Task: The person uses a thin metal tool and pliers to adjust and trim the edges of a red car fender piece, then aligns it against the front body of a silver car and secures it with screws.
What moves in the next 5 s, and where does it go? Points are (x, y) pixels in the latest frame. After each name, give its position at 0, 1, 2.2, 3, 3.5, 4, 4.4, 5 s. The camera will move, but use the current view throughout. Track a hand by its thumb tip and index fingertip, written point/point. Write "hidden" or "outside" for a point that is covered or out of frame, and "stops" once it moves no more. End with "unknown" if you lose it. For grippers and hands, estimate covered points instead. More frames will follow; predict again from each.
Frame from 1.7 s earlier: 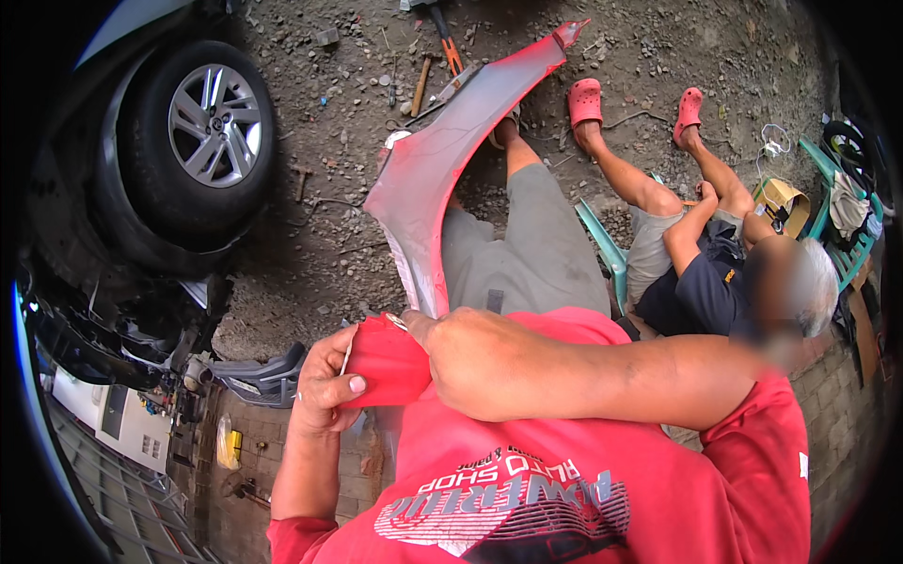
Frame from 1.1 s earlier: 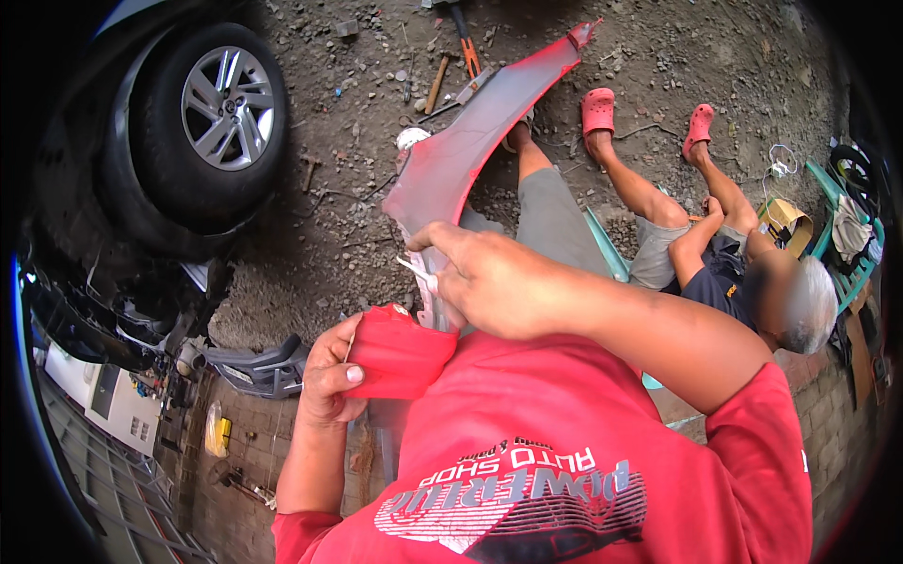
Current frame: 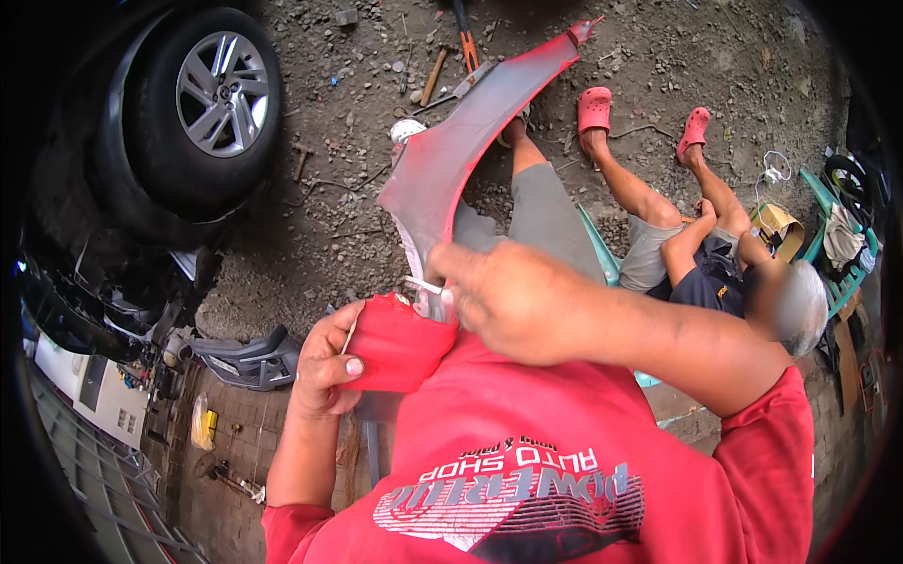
red and grey car fender: (425, 188) (430, 177) (429, 166) (436, 168) (435, 165) (435, 159) (434, 153) (438, 150)
thin metal pry tool: (440, 290) (451, 248) (467, 272) (462, 241) (467, 246) (465, 242) hidden hidden
right hand: (464, 300)/(446, 278) (421, 272)/(437, 274) (423, 323)/(397, 284) (413, 336)/(419, 295) (424, 303)/(414, 287) (431, 316)/(431, 296) (418, 298)/(431, 302) (408, 304)/(429, 304)

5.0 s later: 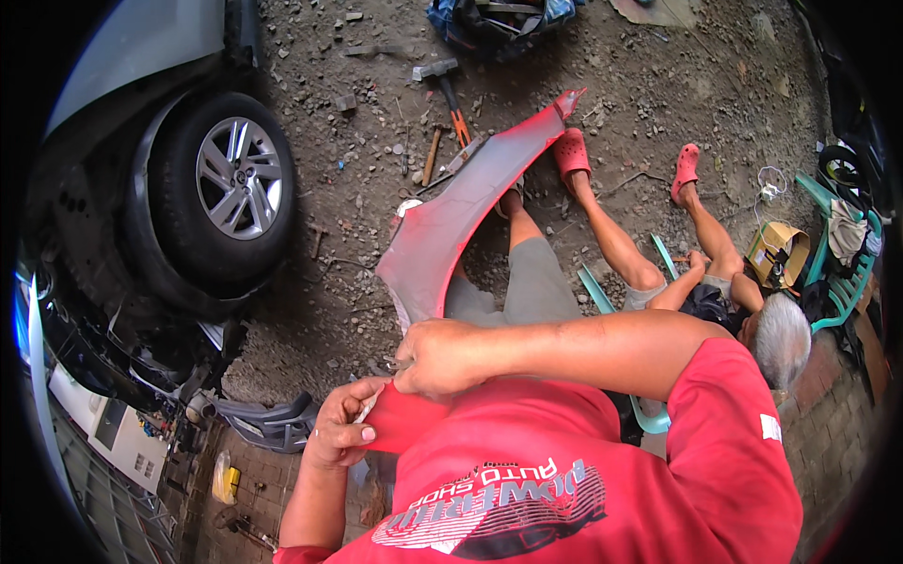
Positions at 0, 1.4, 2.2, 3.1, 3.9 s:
red and grey car fender: (423, 254) (436, 270) (433, 268) (400, 305) (448, 280)
thin metal pry tool: hidden (411, 393) (415, 385) (451, 337) (485, 346)
left hand: (369, 438)/(396, 383) (352, 441)/(379, 382) (367, 446)/(391, 384) (389, 404)/(417, 358) (363, 437)/(385, 383)
right hand: (406, 387)/(425, 386) (423, 391)/(422, 384) (417, 385)/(416, 380) (436, 344)/(434, 345) (418, 373)/(414, 364)

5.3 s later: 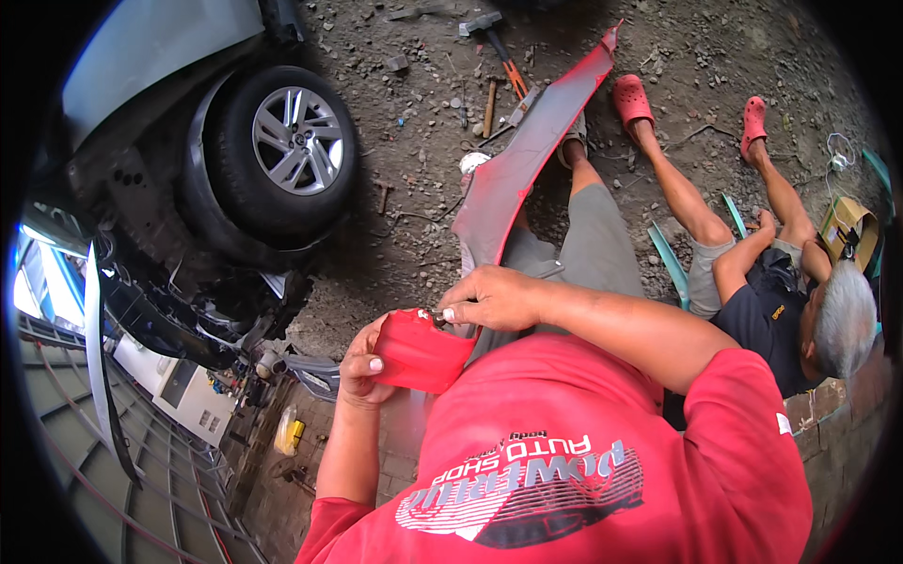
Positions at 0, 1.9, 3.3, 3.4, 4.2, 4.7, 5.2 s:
red and grey car fender: (488, 214) (491, 211) (429, 232) (427, 234) (422, 244) (421, 241) (412, 237)
thin metal pry tool: (444, 319) (444, 317) (468, 279) (466, 276) (461, 271) (458, 268) (477, 269)
left hand: (377, 364)/(414, 313) (373, 360)/(410, 309) (400, 339)/(436, 294) (401, 338)/(438, 293) (409, 318)/(440, 284) (412, 321)/(443, 294) (406, 329)/(437, 300)
right hand: (446, 321)/(441, 320) (440, 318)/(445, 323) (451, 301)/(457, 281) (451, 299)/(464, 280) (453, 261)/(462, 261) (454, 289)/(452, 273) (456, 279)/(458, 265)

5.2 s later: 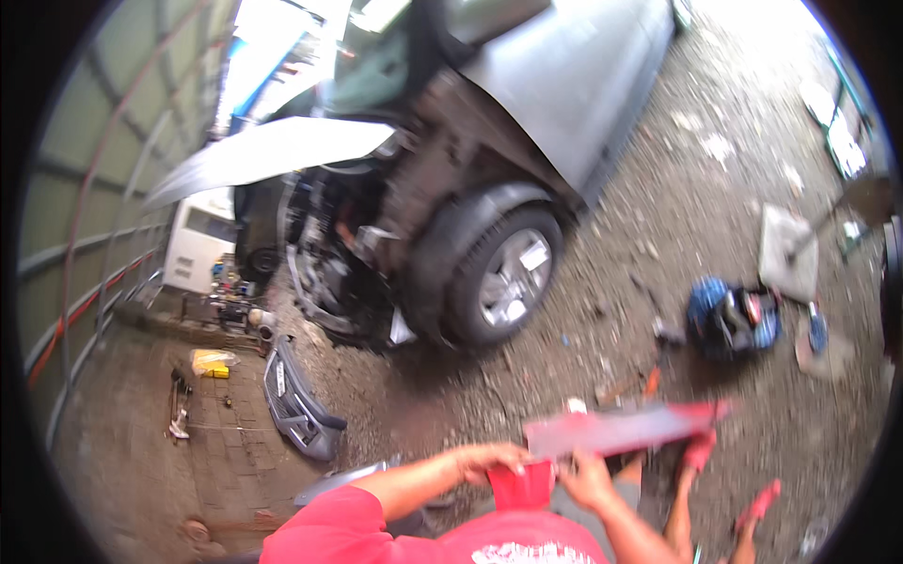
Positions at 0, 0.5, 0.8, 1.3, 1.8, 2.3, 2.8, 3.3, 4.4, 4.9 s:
red and grey car fender: (576, 434) (599, 435) (604, 432) (602, 436) (604, 446) (601, 445) (603, 445) (605, 445) (610, 453) (611, 455)
thin metal pry tool: (571, 479) (577, 488) (566, 502) (584, 481) (558, 494) (569, 490) (569, 502) (571, 506) stops
left hand: (520, 475)/(543, 476) (503, 455)/(528, 456) (503, 464)/(522, 455) (494, 457)/(510, 444) (497, 461)/(510, 447) (492, 465)/(507, 453) (503, 476)/(524, 462) (510, 482)/(526, 470) stops
right hand: (557, 475)/(563, 468) (572, 498)/(567, 499) (569, 516)/(563, 496) (574, 503)/(575, 472) (568, 517)/(560, 490) (578, 523)/(578, 485) (577, 538)/(574, 501) (583, 541)/(582, 502) (581, 538)/(588, 499) (586, 543)/(589, 507)

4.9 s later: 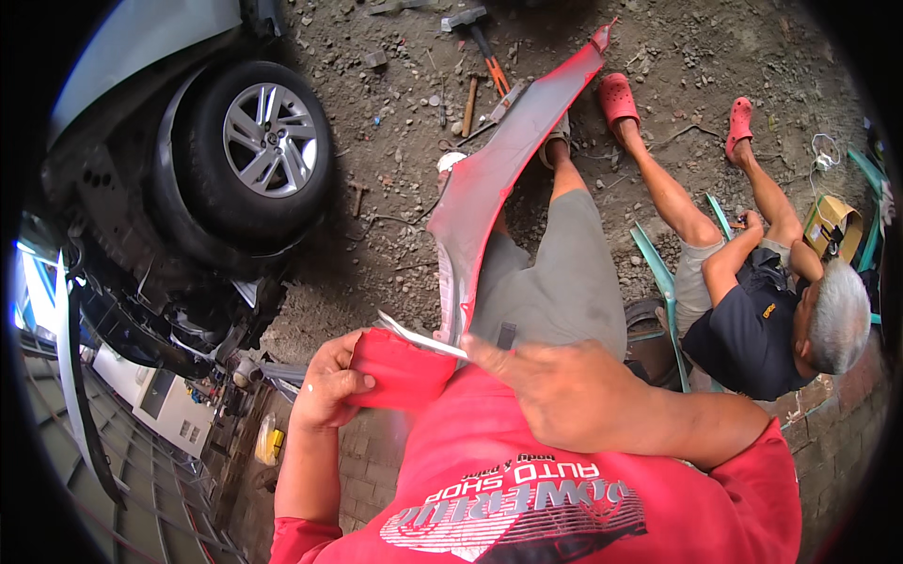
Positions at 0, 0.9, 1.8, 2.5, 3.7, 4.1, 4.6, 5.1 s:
red and grey car fender: (467, 214) (455, 206) (460, 210) (467, 207) (453, 208) (445, 210) (440, 210) (434, 202)
thin metal pry tool: (466, 354) (474, 342) (435, 315) (392, 324) (487, 336) (469, 317) (473, 322) (491, 346)
right hand: (524, 383)/(483, 330) (519, 385)/(484, 321) (436, 327)/(413, 302) (404, 331)/(415, 324) (503, 354)/(466, 314) (506, 351)/(465, 301) (511, 355)/(481, 313) (518, 364)/(494, 331)

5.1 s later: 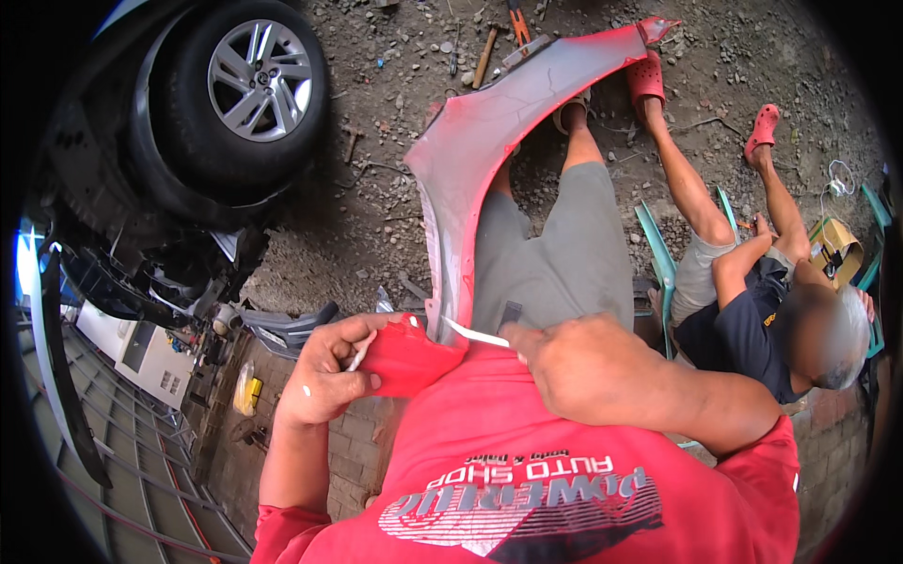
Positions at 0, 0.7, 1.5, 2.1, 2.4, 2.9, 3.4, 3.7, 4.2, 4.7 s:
red and grey car fender: (453, 162) (445, 158) (445, 152) (465, 141) (451, 153) (443, 157) (440, 159) (443, 162) (438, 161) (432, 159)
thin metal pry tool: (508, 343) (508, 280) (426, 290) (384, 311) (451, 249) (478, 273) (497, 277) (503, 282) (501, 288) (496, 292)
left hand: (375, 389)/(401, 320) (376, 381)/(405, 328) (365, 381)/(399, 314) (367, 370)/(390, 312) (359, 372)/(387, 308) (346, 372)/(374, 309) (354, 374)/(379, 315) (359, 376)/(383, 317) (354, 376)/(383, 315) (348, 373)/(378, 311)
right hand: (538, 367)/(512, 325) (526, 349)/(500, 304) (439, 316)/(439, 296) (403, 313)/(409, 297) (448, 270)/(465, 268) (466, 290)/(434, 275) (467, 306)/(437, 285) (473, 315)/(441, 290) stops

